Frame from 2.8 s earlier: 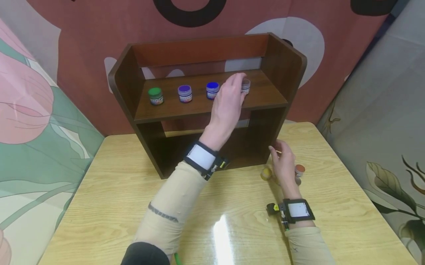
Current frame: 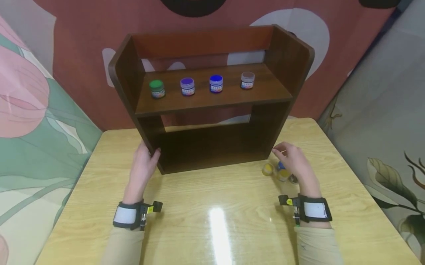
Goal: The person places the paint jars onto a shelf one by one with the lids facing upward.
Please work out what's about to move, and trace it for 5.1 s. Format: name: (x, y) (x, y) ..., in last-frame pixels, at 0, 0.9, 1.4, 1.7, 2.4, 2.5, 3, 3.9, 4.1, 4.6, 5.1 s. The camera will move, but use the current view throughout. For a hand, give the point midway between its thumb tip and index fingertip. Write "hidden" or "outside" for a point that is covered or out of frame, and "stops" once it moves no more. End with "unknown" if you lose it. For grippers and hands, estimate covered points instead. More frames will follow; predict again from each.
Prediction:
yellow paint jar: (268, 169) (267, 170) (265, 168) (262, 167) (258, 168) (257, 168) (257, 168) (258, 166) (259, 163) (256, 156) (261, 150)
right hand: (275, 150) (266, 172) (264, 169) (261, 166) (257, 167) (257, 166) (257, 168) (258, 165) (258, 163) (259, 155) (263, 149)

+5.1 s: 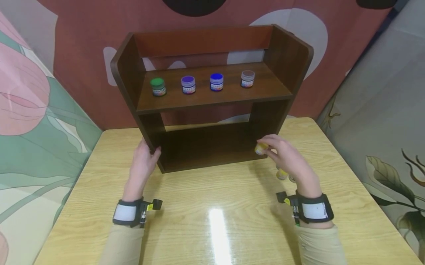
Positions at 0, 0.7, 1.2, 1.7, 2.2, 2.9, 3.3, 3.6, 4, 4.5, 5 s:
yellow paint jar: (261, 149) (264, 138) (267, 130) (269, 118) (274, 107) (276, 92) (276, 88) (274, 84) (272, 81) stops
right hand: (263, 147) (266, 136) (268, 129) (273, 117) (278, 106) (280, 91) (279, 86) (277, 82) (277, 78) stops

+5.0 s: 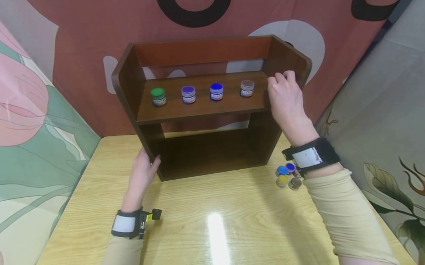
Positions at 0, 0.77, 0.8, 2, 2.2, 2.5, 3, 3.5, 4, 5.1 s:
right hand: (275, 87) (275, 86) (275, 86) (272, 83) (269, 87) (268, 96) (272, 117) (275, 133) (278, 150) (280, 180)

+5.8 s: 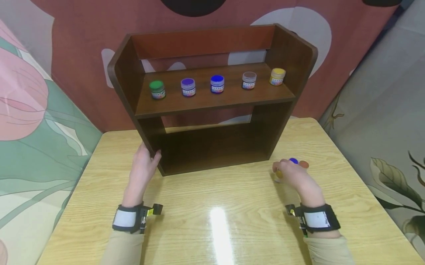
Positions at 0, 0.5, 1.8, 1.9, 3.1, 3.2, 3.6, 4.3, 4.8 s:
ochre yellow paint jar: (279, 174) (275, 168) (270, 155) (270, 155) (269, 152) (268, 151) (264, 147) (257, 144) (254, 142)
right hand: (280, 175) (275, 168) (272, 154) (272, 153) (272, 150) (271, 149) (266, 145) (260, 142) (258, 142)

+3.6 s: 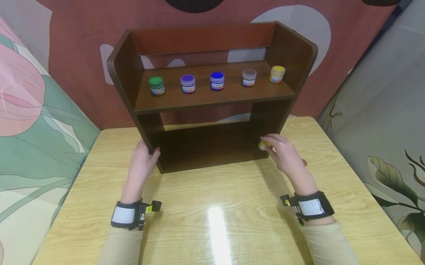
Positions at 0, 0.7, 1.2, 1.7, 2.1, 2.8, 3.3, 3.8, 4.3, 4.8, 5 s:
ochre yellow paint jar: (264, 145) (257, 142) (253, 139) hidden hidden hidden hidden hidden hidden hidden hidden
right hand: (265, 143) (259, 140) (257, 140) stops

